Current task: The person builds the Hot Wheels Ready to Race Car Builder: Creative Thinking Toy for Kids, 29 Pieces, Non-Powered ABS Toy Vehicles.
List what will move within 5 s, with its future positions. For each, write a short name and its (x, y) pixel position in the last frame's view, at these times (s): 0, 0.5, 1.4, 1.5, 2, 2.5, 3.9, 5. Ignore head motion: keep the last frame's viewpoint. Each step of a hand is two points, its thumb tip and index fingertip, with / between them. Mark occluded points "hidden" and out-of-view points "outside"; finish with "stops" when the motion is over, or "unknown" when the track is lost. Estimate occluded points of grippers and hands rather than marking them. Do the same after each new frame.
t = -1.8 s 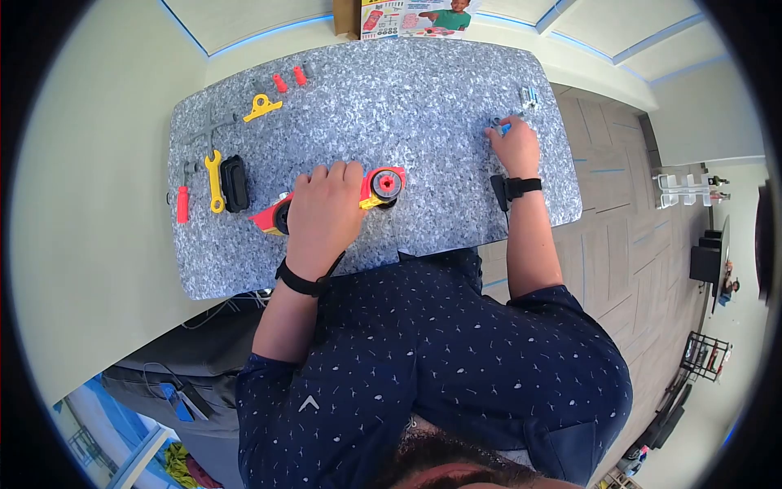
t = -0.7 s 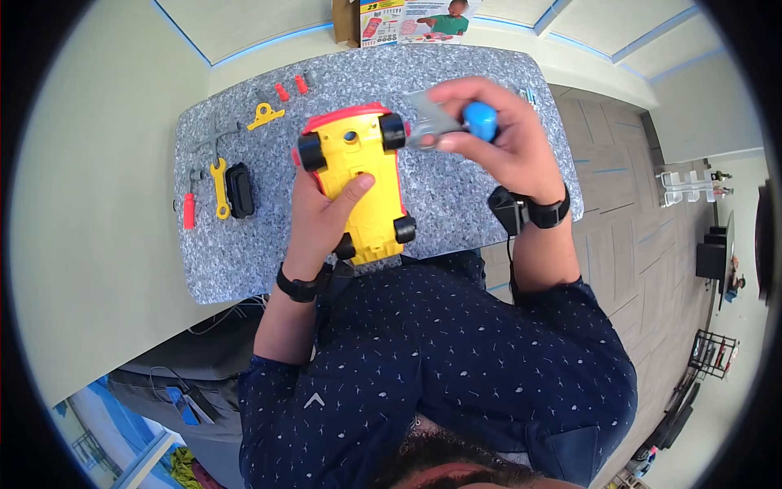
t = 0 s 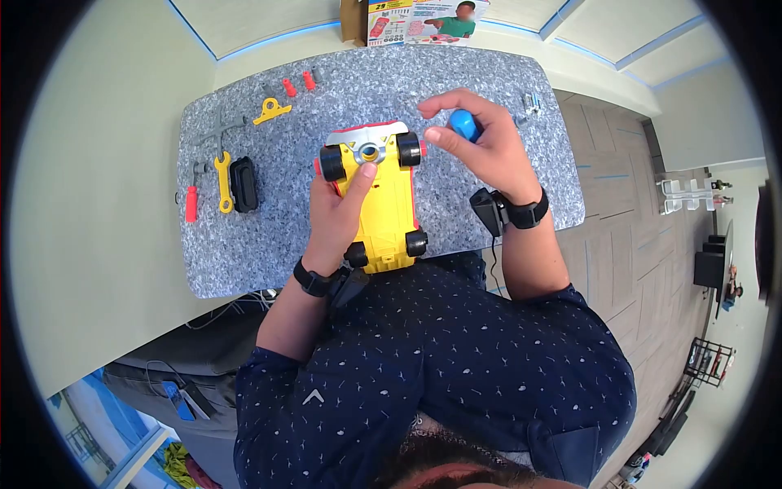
red and yellow toy car: (374, 198) (356, 184) (359, 178) (359, 177) (310, 168) (313, 152) (339, 161) (351, 168)
blue-handled toy screwdriver: (463, 125) (516, 142) (436, 166) (435, 167) (448, 162) (411, 166) (424, 197) (421, 210)
gray toy bumper plate: (368, 139) (340, 130) (364, 151) (366, 148) (295, 124) (323, 132) hidden hidden
gray toy screw: (514, 121) (518, 123) (379, 167) (381, 166) (309, 140) (337, 149) hidden hidden
left hand: (371, 164)/(374, 154) (344, 160)/(342, 143) (369, 184)/(342, 159) (377, 185)/(346, 155) (326, 158)/(286, 135) (339, 165)/(296, 147) (348, 171)/(316, 174) (363, 182)/(330, 178)
right hand: (425, 137)/(424, 111) (505, 144)/(518, 118) (389, 168)/(406, 140) (389, 168)/(408, 140) (449, 162)/(450, 149) (420, 184)/(433, 161) (414, 197)/(415, 190) (417, 198)/(411, 214)

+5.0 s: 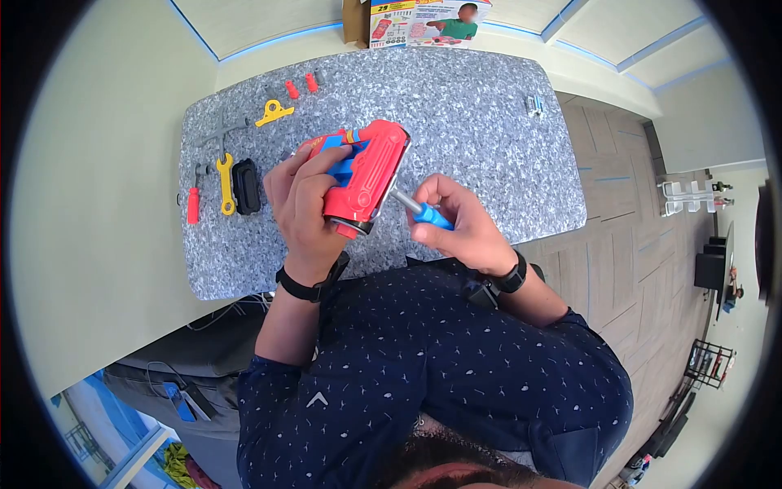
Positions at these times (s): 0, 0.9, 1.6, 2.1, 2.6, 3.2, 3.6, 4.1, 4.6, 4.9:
red and yellow toy car: (354, 171) (341, 175) (357, 181) (367, 159) (363, 161) (359, 137) (359, 130) (358, 130) stops
blue-handled toy screwdriver: (424, 214) (520, 134) (530, 102) (445, 142) (427, 150) (452, 115) (438, 136) stops
silver toy engine piece: (535, 105) (535, 105) (527, 96) (429, 135) (403, 151) (395, 128) stops
left hand: (367, 186)/(333, 182) (360, 184)/(365, 164) (404, 195)/(409, 179) (368, 186)/(350, 132) (364, 188)/(347, 141) (356, 163)/(340, 120) (356, 155)/(340, 112) (355, 155)/(339, 110) (324, 126)/(288, 83) (96, 253)/(88, 63)
right hand: (421, 201)/(414, 217) (496, 129)/(503, 138) (515, 106)/(526, 93) (422, 163)/(414, 129) (411, 163)/(404, 143) (444, 130)/(448, 102) (433, 134)/(441, 124) (443, 124)/(445, 126) (444, 123)/(445, 126) (451, 121)/(453, 125)

